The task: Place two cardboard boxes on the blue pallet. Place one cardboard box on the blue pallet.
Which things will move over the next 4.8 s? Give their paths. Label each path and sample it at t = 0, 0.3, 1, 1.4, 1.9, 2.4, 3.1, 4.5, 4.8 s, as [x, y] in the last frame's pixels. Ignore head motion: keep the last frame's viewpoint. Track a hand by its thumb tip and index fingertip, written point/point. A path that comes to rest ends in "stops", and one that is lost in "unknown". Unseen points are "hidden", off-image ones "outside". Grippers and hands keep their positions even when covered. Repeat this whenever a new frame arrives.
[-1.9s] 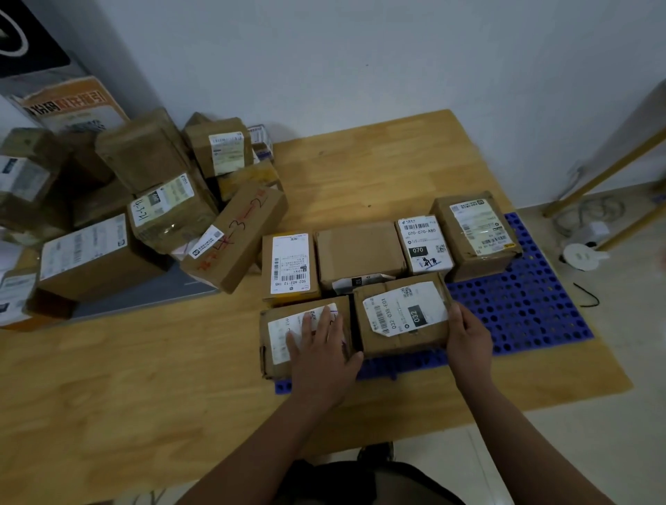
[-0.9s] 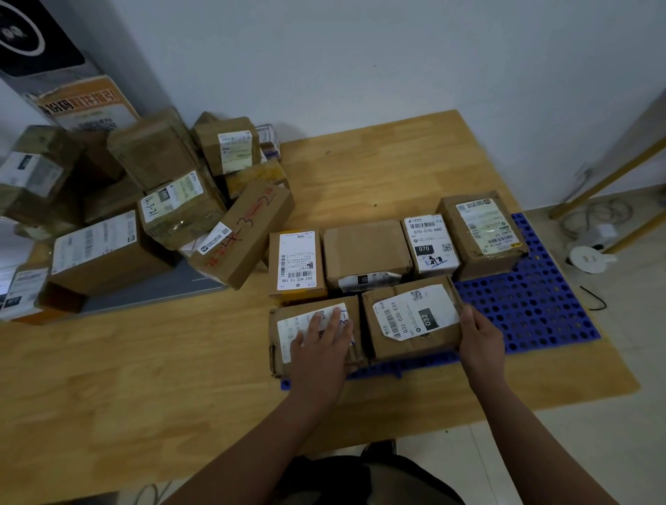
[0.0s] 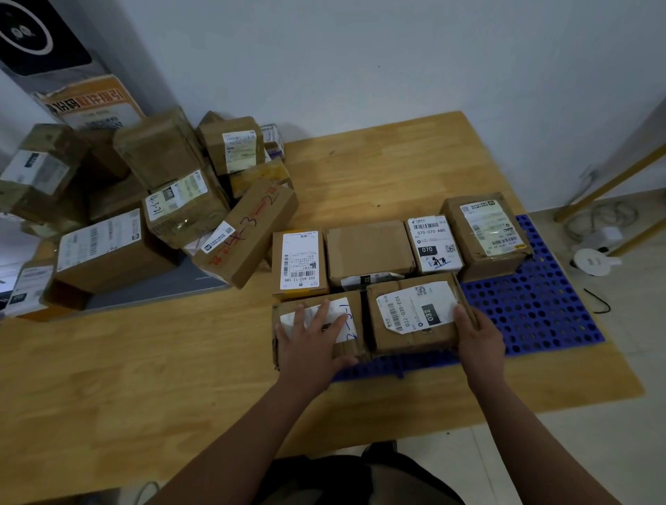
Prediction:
left hand: [357, 355]/[342, 309] [306, 314]/[280, 290] [322, 321]/[275, 299] [316, 321]/[277, 310] [322, 300]/[306, 274] [429, 276]/[420, 244] [448, 288]/[432, 255] [162, 277]/[154, 247] [129, 253]/[119, 231]
right hand: [460, 304]/[456, 305] [466, 304]/[465, 302] [461, 311]/[458, 307] [462, 311]/[462, 309] [481, 287]/[492, 279] [460, 245]/[489, 226] [460, 252]/[484, 230] [228, 249]/[234, 216] [174, 204]/[194, 182]

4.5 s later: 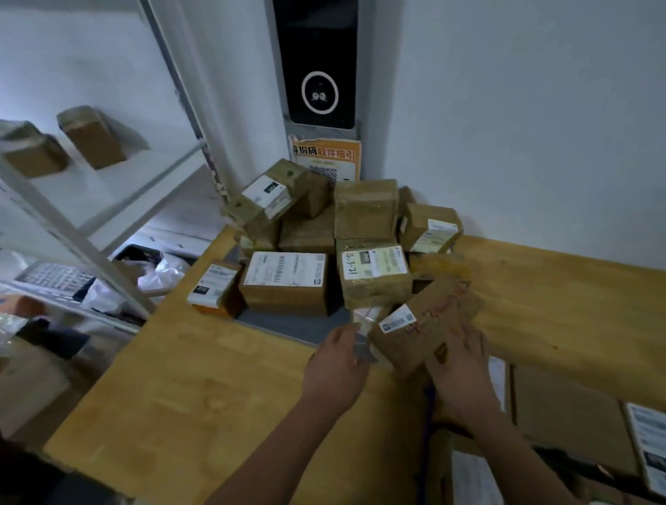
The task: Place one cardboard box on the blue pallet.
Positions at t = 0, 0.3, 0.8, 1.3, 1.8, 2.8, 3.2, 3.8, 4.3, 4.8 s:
taped cardboard box marked 4-3-21: [375, 274] [375, 274] [373, 271] [396, 278] [604, 386] outside outside outside outside outside
left hand: [362, 356]/[360, 319] [328, 309]/[323, 281] [354, 290]/[348, 268] [359, 282]/[355, 272] [564, 390]/[543, 366] outside outside outside outside [524, 409]/[502, 364]
right hand: [428, 352]/[442, 319] [387, 281]/[409, 266] [388, 270]/[397, 266] [424, 281]/[438, 278] outside outside outside outside outside [628, 452]/[629, 418]

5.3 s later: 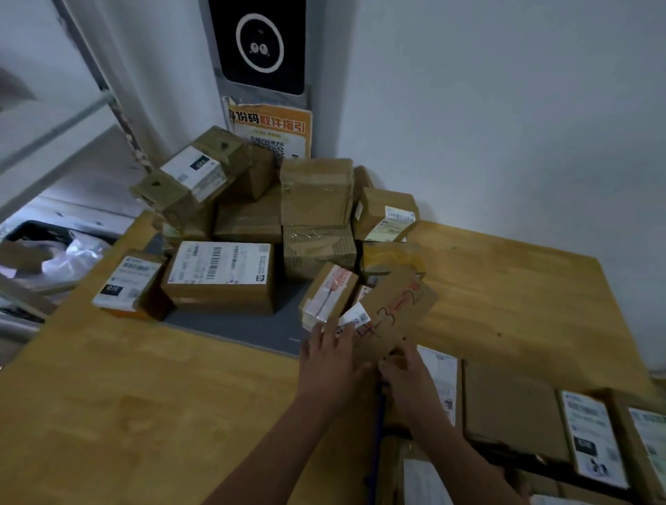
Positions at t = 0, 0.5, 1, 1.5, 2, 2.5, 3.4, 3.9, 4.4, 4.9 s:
long cardboard box marked 4-3-2 in red: [383, 315] [380, 315] [471, 301] outside outside outside outside outside outside outside
left hand: [369, 356]/[348, 318] [365, 344]/[337, 309] [455, 356]/[429, 340] outside outside outside outside outside outside [483, 400]/[459, 362]
right hand: [380, 363]/[382, 342] [355, 344]/[378, 329] [482, 353]/[500, 339] outside outside outside outside outside outside [487, 389]/[481, 357]

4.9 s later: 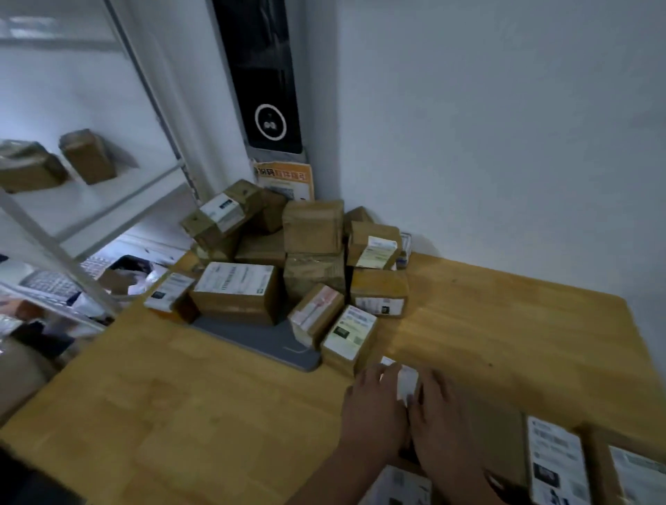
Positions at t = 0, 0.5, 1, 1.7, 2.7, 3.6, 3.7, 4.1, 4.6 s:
long cardboard box with 220 label: [223, 211] [223, 211] [223, 211] [223, 211] [234, 232] [450, 339] [511, 373] outside outside
left hand: [408, 393]/[399, 363] [354, 395]/[354, 361] [297, 375]/[297, 344] [199, 252]/[198, 235] [219, 248]/[206, 242] [444, 382]/[423, 334] [509, 421]/[477, 364] outside outside
right hand: [412, 384]/[421, 361] [362, 391]/[377, 386] [322, 393]/[329, 354] [226, 276]/[238, 258] [238, 250]/[239, 232] [453, 377]/[471, 360] [523, 417]/[534, 395] outside outside

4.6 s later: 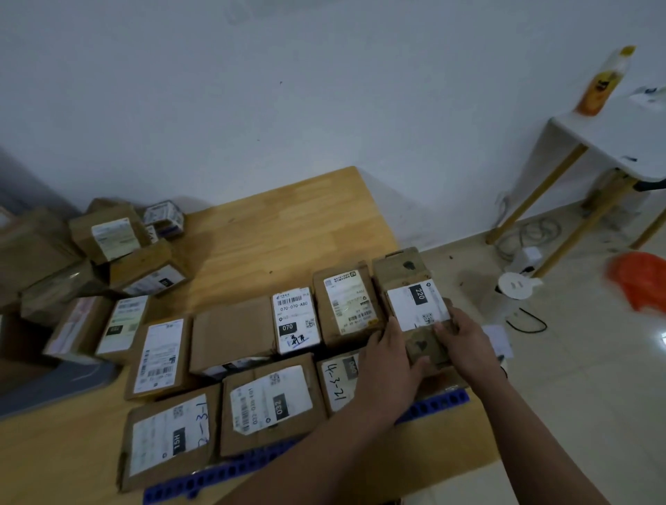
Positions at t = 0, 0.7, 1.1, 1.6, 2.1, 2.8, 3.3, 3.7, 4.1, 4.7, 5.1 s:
wide cardboard box with large white barcode label: outside outside outside outside outside outside outside outside outside [14, 340] [141, 318]
left hand: [429, 352]/[392, 309] [424, 353]/[397, 315] [423, 356]/[398, 316] [371, 345]/[354, 307] [256, 366]/[246, 329] [10, 431]/[12, 393] outside outside outside outside [47, 340]/[45, 323]
right hand: [438, 322]/[437, 309] [438, 329]/[434, 322] [428, 324]/[434, 310] [398, 324]/[404, 294] [288, 334]/[292, 295] [72, 396]/[80, 359] outside outside/[5, 329] outside [21, 324]/[31, 305] [153, 300]/[163, 291]

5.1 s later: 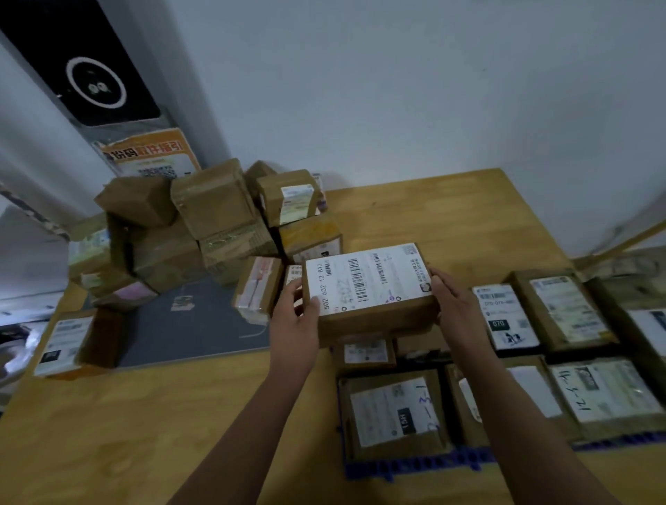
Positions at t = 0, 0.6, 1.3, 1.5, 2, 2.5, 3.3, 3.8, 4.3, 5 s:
wide cardboard box with large white barcode label: [369, 288] [382, 298] [380, 300] [380, 297] [378, 293] [378, 296] [377, 293] [379, 302] stops
left hand: [313, 295]/[307, 277] [332, 305]/[330, 290] [333, 306]/[338, 297] [335, 306]/[336, 294] [331, 328]/[337, 294] [320, 296]/[333, 294] [345, 298]/[323, 277] [356, 314]/[328, 287] [310, 306]/[291, 273] [55, 346]/[25, 317]
right hand: [433, 273]/[421, 265] [449, 286]/[435, 278] [451, 292]/[436, 296] [452, 288]/[435, 289] [452, 301]/[443, 283] [450, 284]/[440, 275] [435, 287]/[440, 254] [428, 312]/[441, 266] [374, 302]/[376, 270] [118, 351]/[107, 310]

